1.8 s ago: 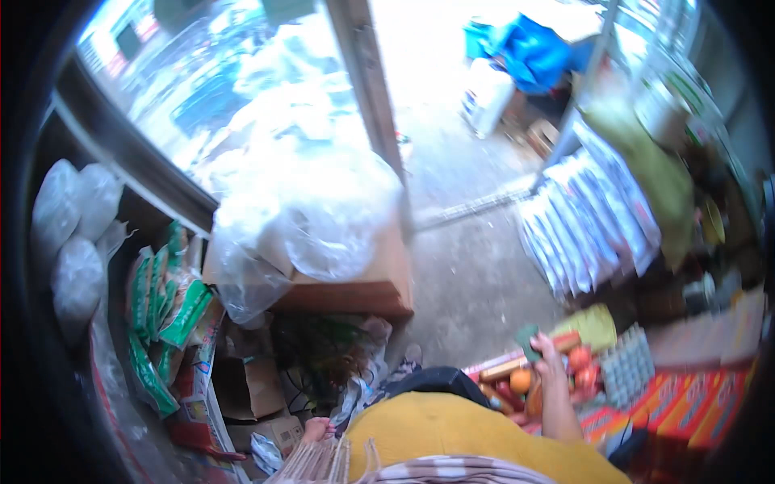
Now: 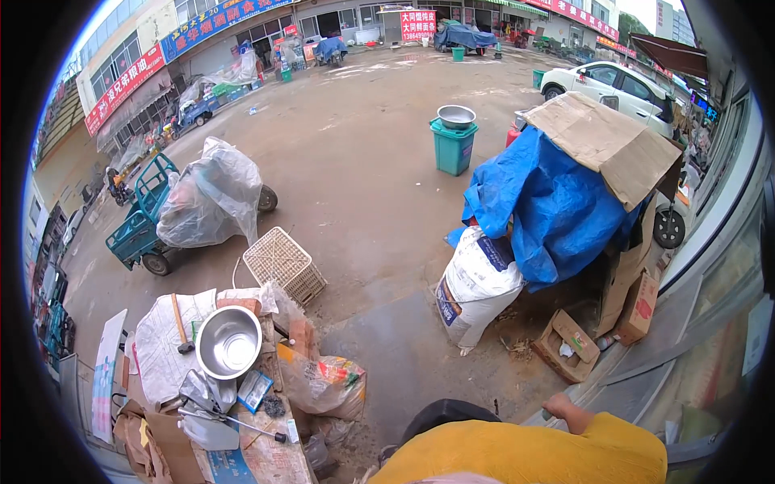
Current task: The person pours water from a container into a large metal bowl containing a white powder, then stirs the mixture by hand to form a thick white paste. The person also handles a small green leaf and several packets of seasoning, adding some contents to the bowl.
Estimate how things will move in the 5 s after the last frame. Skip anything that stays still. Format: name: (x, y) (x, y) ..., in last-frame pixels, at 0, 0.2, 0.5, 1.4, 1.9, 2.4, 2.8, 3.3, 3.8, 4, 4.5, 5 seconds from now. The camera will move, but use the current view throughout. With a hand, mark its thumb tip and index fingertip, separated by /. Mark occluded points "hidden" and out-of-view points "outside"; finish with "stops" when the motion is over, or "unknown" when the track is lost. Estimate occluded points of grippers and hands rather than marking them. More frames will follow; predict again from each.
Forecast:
green scouring pad: (546, 414) (489, 326) (484, 297) (472, 234) (448, 191) (429, 160) (444, 153) (427, 159) (409, 167) (363, 165) (343, 179) (349, 202)
large metal bowl: (457, 116) (457, 116) (457, 116) (457, 116) (457, 116) (457, 116) (457, 116) (457, 116) (452, 116) (456, 116) (470, 136) (412, 185)
left hand: (338, 451)/(339, 448) (331, 424)/(333, 422) (317, 361)/(319, 361) (328, 273)/(330, 275) (334, 320)/(335, 320) (343, 241)/(343, 242) (343, 194)/(344, 195) (424, 130)/(425, 131) (444, 130)/(445, 134) (448, 128)/(449, 130) (451, 134)/(451, 139) (425, 179)/(428, 187)
right hand: (542, 407)/(548, 407) (487, 327)/(487, 322) (488, 336)/(492, 337) (467, 231)/(469, 233) (461, 229)/(461, 228) (429, 159)/(427, 158) (445, 152)/(446, 152) (459, 190)/(458, 191) (414, 168)/(412, 168) (368, 169)/(366, 169) (343, 183)/(344, 182) (350, 203)/(349, 205)

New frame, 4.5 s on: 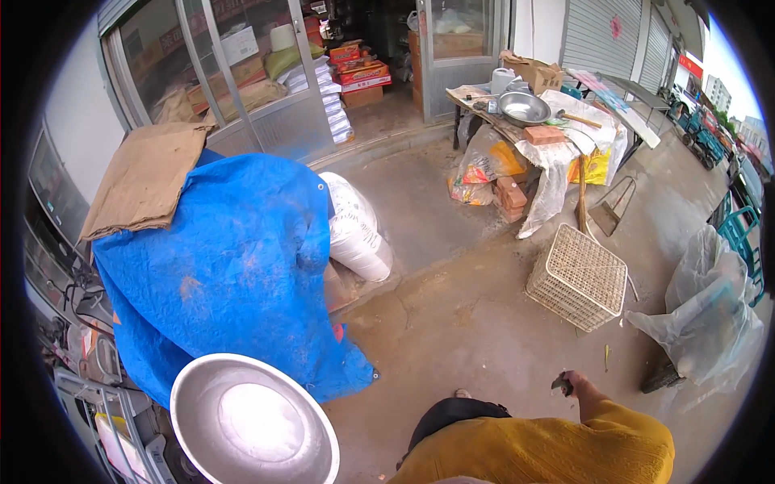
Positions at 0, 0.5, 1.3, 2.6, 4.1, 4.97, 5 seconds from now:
green scouring pad: (562, 385) (523, 291) (496, 123) hidden (383, 33) (368, 29) (370, 29)
large metal bowl: (254, 426) (399, 205) (407, 107) (375, 51) (379, 31) (365, 28) (367, 28)
left hand: (302, 481)/(308, 476) (383, 269)/(378, 262) (391, 133)/(387, 138) (364, 63)/(365, 64) (377, 37)/(376, 39) (364, 32)/(363, 33) (364, 31)/(363, 33)
right hand: (559, 377)/(556, 378) (521, 294)/(520, 291) (498, 124)/(497, 127) (388, 34)/(387, 36) (414, 41)/(415, 42) (392, 42)/(393, 42) (388, 40)/(390, 40)

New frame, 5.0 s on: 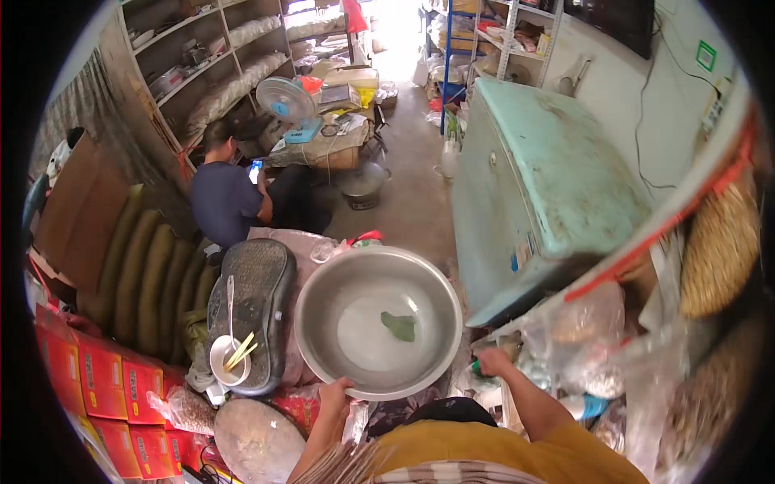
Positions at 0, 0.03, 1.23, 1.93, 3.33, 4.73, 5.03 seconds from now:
green scouring pad: (398, 325) (417, 308) (419, 112) (422, 122) (410, 122) stops
large metal bowl: (378, 322) (396, 308) (407, 142) (415, 147) stops
translucent plastic water jug: (451, 157) (451, 157) (451, 157) (451, 157) (429, 165) stops
left hand: (348, 387)/(346, 382) (352, 374)/(351, 369) (395, 151)/(392, 156) (404, 151)/(403, 155) (421, 172)/(427, 175) (424, 175)/(429, 179) (423, 171)/(428, 173)
right hand: (481, 377)/(487, 378) (479, 354)/(483, 356) (456, 140)/(457, 141) (461, 154)/(470, 154) (423, 145)/(425, 149) stops

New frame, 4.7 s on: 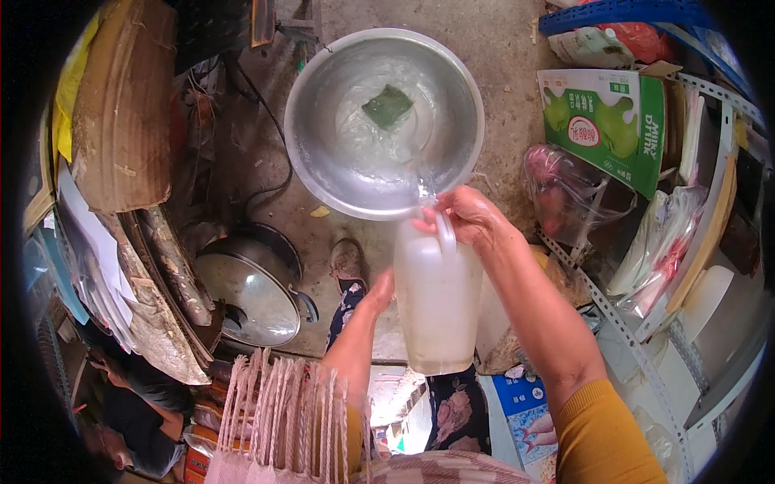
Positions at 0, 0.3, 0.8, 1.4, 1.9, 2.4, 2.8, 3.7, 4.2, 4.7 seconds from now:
green scouring pad: (387, 106) (387, 106) (387, 106) (387, 106) (388, 116) (384, 160) (393, 455) outside outside outside
large metal bowl: (384, 125) (384, 125) (384, 125) (384, 125) (389, 122) (412, 169) (452, 332) outside outside outside
translucent plastic water jug: (437, 288) (437, 285) (438, 285) (439, 265) (527, 228) (541, 224) hidden hidden hidden hidden
left hand: (401, 264)/(413, 268) (399, 260)/(414, 265) (398, 261)/(412, 271) (393, 232)/(405, 230) (357, 197)/(353, 194) (367, 253)/(362, 238) (393, 399)/(390, 382) outside outside outside
right hand: (436, 203)/(429, 201) (437, 200)/(431, 194) (440, 199)/(434, 194) (453, 274)/(447, 248) (541, 267)/(544, 263) (527, 263)/(527, 245) (557, 365)/(557, 338) outside outside outside

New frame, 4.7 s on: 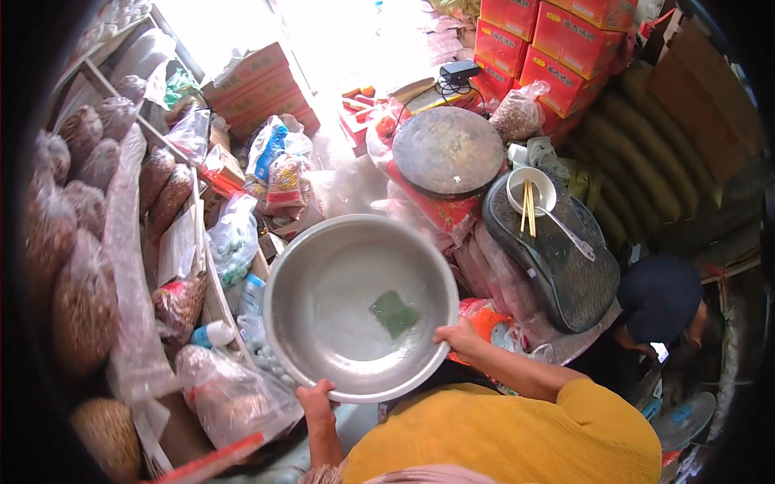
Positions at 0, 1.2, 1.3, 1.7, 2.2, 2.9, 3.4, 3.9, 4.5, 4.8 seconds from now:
green scouring pad: (394, 313) (287, 70) (295, 52) (315, 21) (334, 6) outside (285, 21) (272, 43) (274, 53) (279, 52)
large metal bowl: (361, 309) (266, 66) (274, 50) (297, 23) (321, 4) outside (288, 16) (276, 34) (273, 44) (270, 47)
left hand: (328, 382)/(322, 382) (245, 103)/(244, 105) (257, 83)/(258, 86) (285, 45)/(285, 48) (311, 22)/(312, 24) (305, 13)/(305, 14) (295, 28)/(294, 31) (289, 42)/(287, 46) stops
right hand: (434, 334)/(433, 329) (307, 83)/(309, 83) (315, 68)/(318, 67) (333, 41)/(338, 41) (353, 14)/(354, 14) (336, 1)/(335, 1) (307, 16)/(306, 17) (289, 34)/(288, 36) (251, 46)/(252, 47) (242, 53)/(242, 53)

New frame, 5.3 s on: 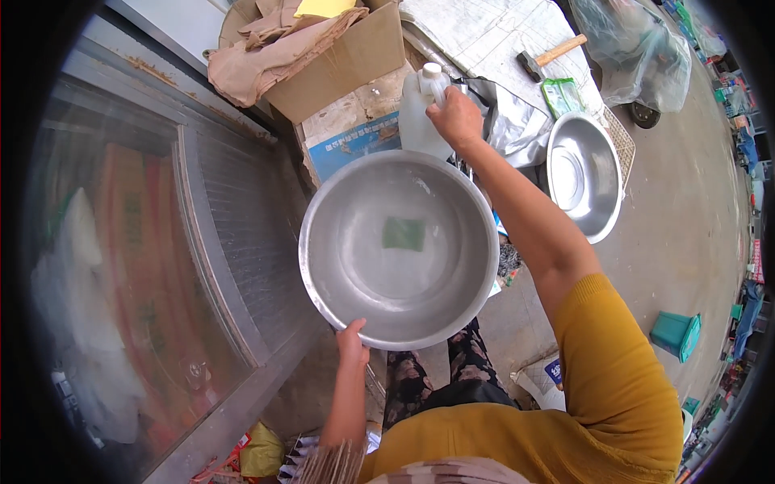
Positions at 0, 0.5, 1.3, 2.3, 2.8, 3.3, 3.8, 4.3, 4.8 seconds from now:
green scouring pad: (403, 234) (398, 262) hidden hidden (409, 230) (417, 230) (400, 236) (384, 242) hidden
left hand: (362, 320)/(357, 310) (383, 282)/(396, 280) (363, 225)/(380, 219) (368, 243)/(383, 235) (362, 250)/(362, 248) (375, 250)/(386, 252) (359, 240)/(371, 230) (368, 242)/(378, 246) (374, 233)/(389, 226)
right hand: (431, 108)/(446, 100) (433, 235)/(428, 235) (366, 243)/(376, 217) (379, 263)/(378, 249) (405, 209)/(405, 216) (404, 241)/(403, 229) (370, 259)/(370, 235) (405, 235)/(394, 215) (383, 257)/(384, 233)

